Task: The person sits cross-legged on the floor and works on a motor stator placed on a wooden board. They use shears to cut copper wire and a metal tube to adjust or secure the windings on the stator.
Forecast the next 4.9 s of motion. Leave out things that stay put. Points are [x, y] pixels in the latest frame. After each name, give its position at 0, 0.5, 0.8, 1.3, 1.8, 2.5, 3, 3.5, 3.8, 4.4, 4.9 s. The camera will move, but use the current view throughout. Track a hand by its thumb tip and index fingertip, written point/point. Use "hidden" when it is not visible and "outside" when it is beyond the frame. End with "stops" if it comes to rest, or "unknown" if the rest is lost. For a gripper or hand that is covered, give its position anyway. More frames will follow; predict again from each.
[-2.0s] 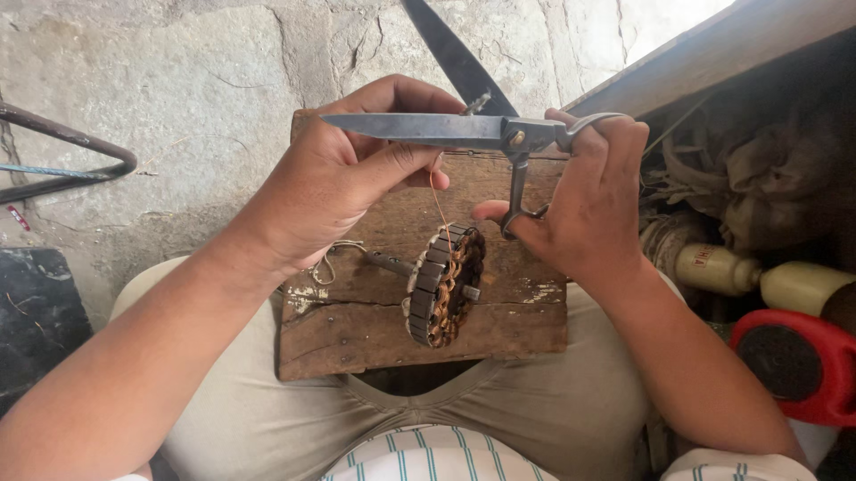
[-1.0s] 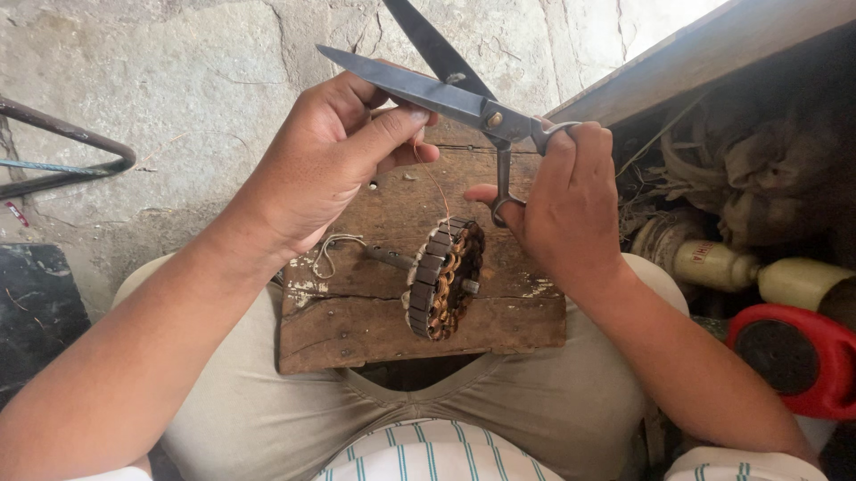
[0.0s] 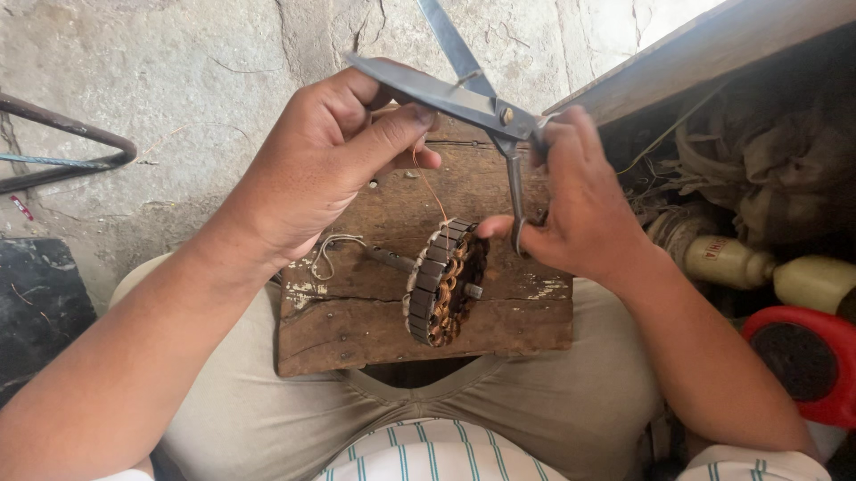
large metal shears: [503, 116] [512, 121] [508, 119] [491, 113] [484, 132] [494, 127] [479, 147] stops
thin copper wire: [421, 171] [425, 175] [421, 169] [414, 158] [414, 161] [414, 163] [458, 146] [493, 182] [491, 182] [498, 197] [493, 188]
left hand: [423, 122]/[441, 109] [432, 130]/[451, 103] [427, 123]/[448, 106] [415, 114]/[432, 97] [413, 104]/[433, 89] [413, 112]/[431, 102] [443, 149]/[449, 148] [460, 183]/[472, 172] [464, 187]/[476, 177] [467, 190]/[480, 186] [474, 192]/[474, 183]
right hand: [476, 235]/[535, 157] [482, 206]/[566, 124] [476, 208]/[564, 142] [480, 226]/[535, 166] [538, 232]/[485, 213] [521, 204]/[543, 188] [504, 190]/[516, 155] [500, 183]/[516, 171] [490, 186]/[510, 166] [524, 191]/[513, 192] [503, 195]/[506, 181]

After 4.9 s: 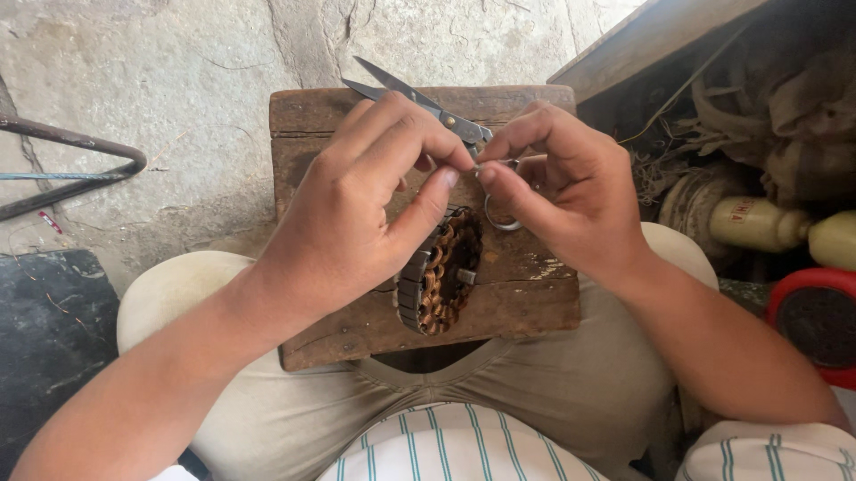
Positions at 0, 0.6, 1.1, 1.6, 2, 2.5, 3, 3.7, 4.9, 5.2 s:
thin copper wire: [476, 168] [465, 174] [459, 181] [463, 179] [463, 173] [471, 173] [475, 174] [476, 165] [465, 189] [471, 183]
left hand: [455, 175]/[452, 165] [457, 181]/[441, 156] [454, 190]/[418, 165] [452, 186]/[407, 167] [453, 172]/[415, 156] [467, 188]/[461, 156] [474, 200]/[459, 175] [462, 193]/[458, 176] [327, 34]/[333, 41] [453, 202]/[449, 182]
right hand: [490, 174]/[492, 159] [470, 187]/[478, 172] [471, 185]/[479, 176] [477, 185]/[488, 173] [465, 180]/[477, 165] [503, 177]/[503, 161] [501, 171]/[504, 166] [489, 170]/[485, 147] [479, 205]/[479, 202] [486, 196]/[487, 181]

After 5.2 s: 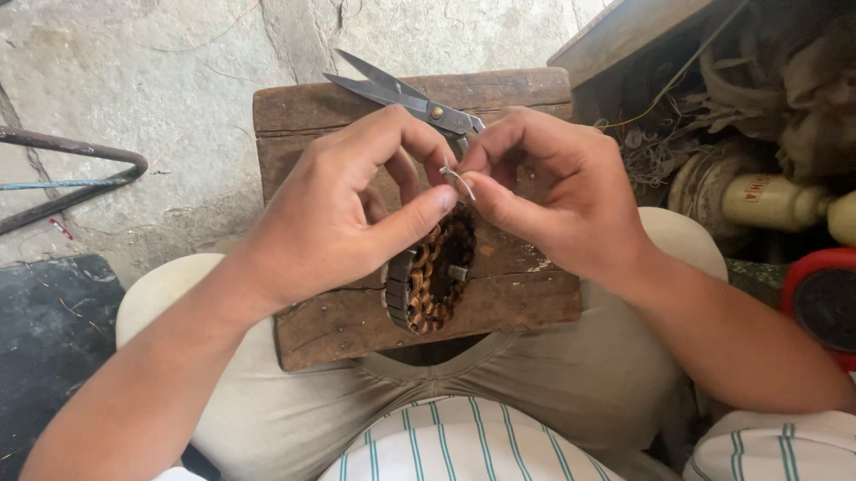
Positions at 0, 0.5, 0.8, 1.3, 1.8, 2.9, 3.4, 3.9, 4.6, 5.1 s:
thin copper wire: [456, 178] [452, 179] [451, 183] [445, 189] [458, 171] [451, 174] [450, 167] [461, 176] [463, 127] [468, 133]
left hand: [438, 198]/[434, 178] [434, 189]/[433, 171] [435, 189]/[433, 174] [434, 184]/[419, 178] [307, 58]/[311, 72] [444, 176]/[409, 144] [343, 60]/[361, 73] [458, 177]/[429, 179] [333, 80]/[344, 38] [473, 192]/[456, 149]
right hand: [473, 190]/[474, 174] [469, 194]/[471, 179] [459, 196]/[468, 178] [460, 200]/[464, 188] [477, 189]/[473, 193] [464, 192]/[461, 182] [465, 189]/[473, 177] [456, 191]/[469, 180] [479, 148]/[471, 147] [476, 157]/[473, 145]

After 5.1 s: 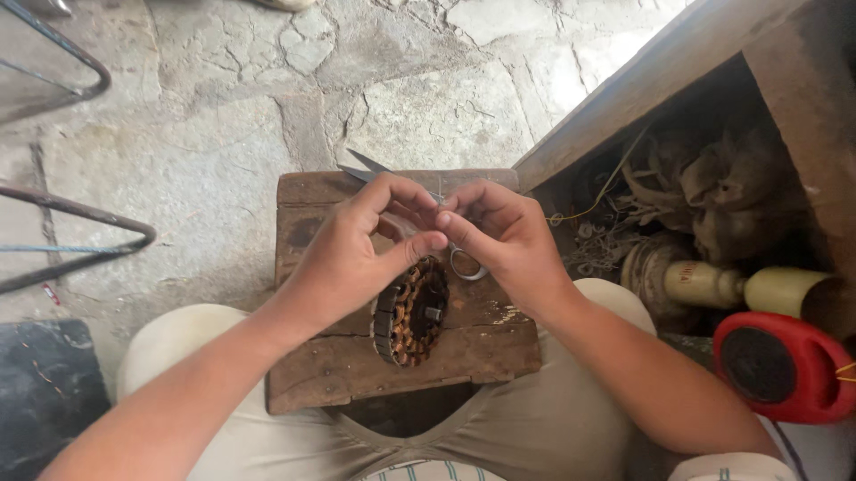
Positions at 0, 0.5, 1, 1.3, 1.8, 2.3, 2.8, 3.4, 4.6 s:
large metal shears: [425, 196] [425, 196] [425, 196] [427, 199] [431, 195] [500, 148] [461, 176] [456, 177] [451, 177]
thin copper wire: [440, 203] [438, 214] [408, 189] [381, 148] [376, 142] [379, 140] [395, 149] [396, 152] [384, 149]
left hand: [443, 242]/[431, 212] [431, 218]/[434, 207] [406, 186]/[412, 182] [370, 166]/[387, 164] [365, 163]/[376, 160] [364, 163]/[376, 160] [377, 183]/[385, 162] [375, 181]/[386, 157] [366, 176]/[375, 159]
right hand: [446, 221]/[444, 214] [452, 211]/[446, 212] [446, 241]/[455, 219] [466, 267]/[463, 236] [482, 243]/[482, 207] [474, 277]/[500, 176] [437, 288]/[487, 189] [432, 279]/[478, 187] [428, 270]/[476, 194]

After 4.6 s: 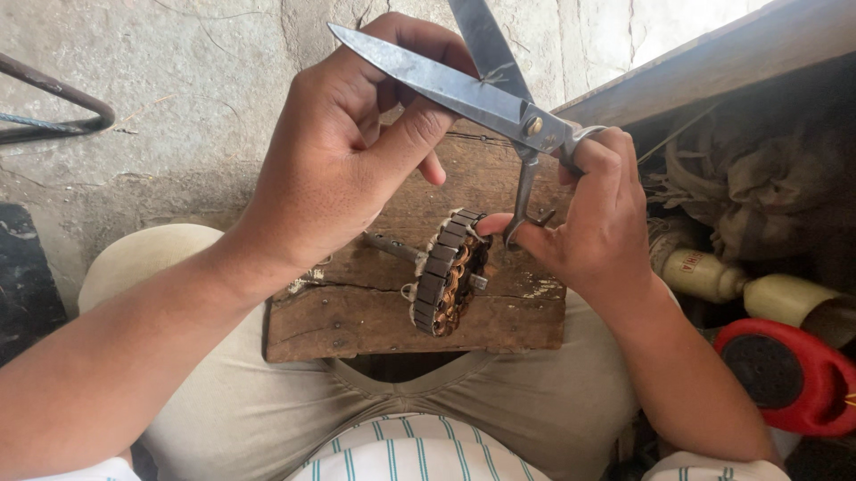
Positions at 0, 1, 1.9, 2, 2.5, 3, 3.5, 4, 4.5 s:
large metal shears: [532, 127] [511, 116] [501, 117] [482, 140] [482, 150] stops
thin copper wire: [488, 77] hidden [466, 63] [462, 61] [482, 144] [496, 202] [491, 210] hidden hidden
left hand: [453, 110]/[470, 88] [434, 89]/[436, 85] [452, 80]/[474, 64] [446, 78]/[470, 61] [479, 140]/[472, 96] [498, 202]/[495, 160] [491, 196]/[489, 158] [453, 190]/[457, 146] [402, 179]/[402, 128]
right hand: [472, 231]/[560, 156] [492, 244]/[534, 180] [522, 208]/[537, 174] [512, 218]/[529, 175] [521, 177]/[522, 162] [509, 201]/[501, 188] [527, 186]/[520, 189] [502, 201]/[523, 147] [478, 210]/[485, 188]

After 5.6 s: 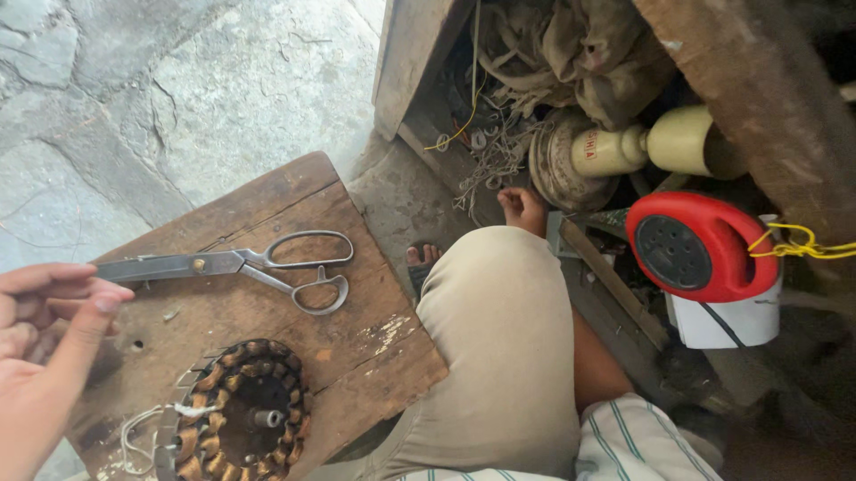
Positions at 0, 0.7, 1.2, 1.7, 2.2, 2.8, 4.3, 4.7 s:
looped white cord: [136, 438] [136, 438] [136, 438] [136, 438] [136, 438] [136, 438] [136, 438] [134, 421]
left hand: [105, 296]/[85, 275] [148, 313]/[142, 286] [200, 427]/[193, 363] [221, 437]/[227, 371] [133, 365]/[159, 327] [185, 279]/[173, 293] [149, 397]/[135, 350] [137, 397]/[117, 393]
right hand: [492, 182]/[499, 179] [462, 142]/[466, 139] [549, 132]/[527, 122] [265, 409]/[196, 385] [303, 219]/[285, 189] [248, 268]/[219, 235] [331, 276]/[277, 217] [332, 269]/[294, 213]

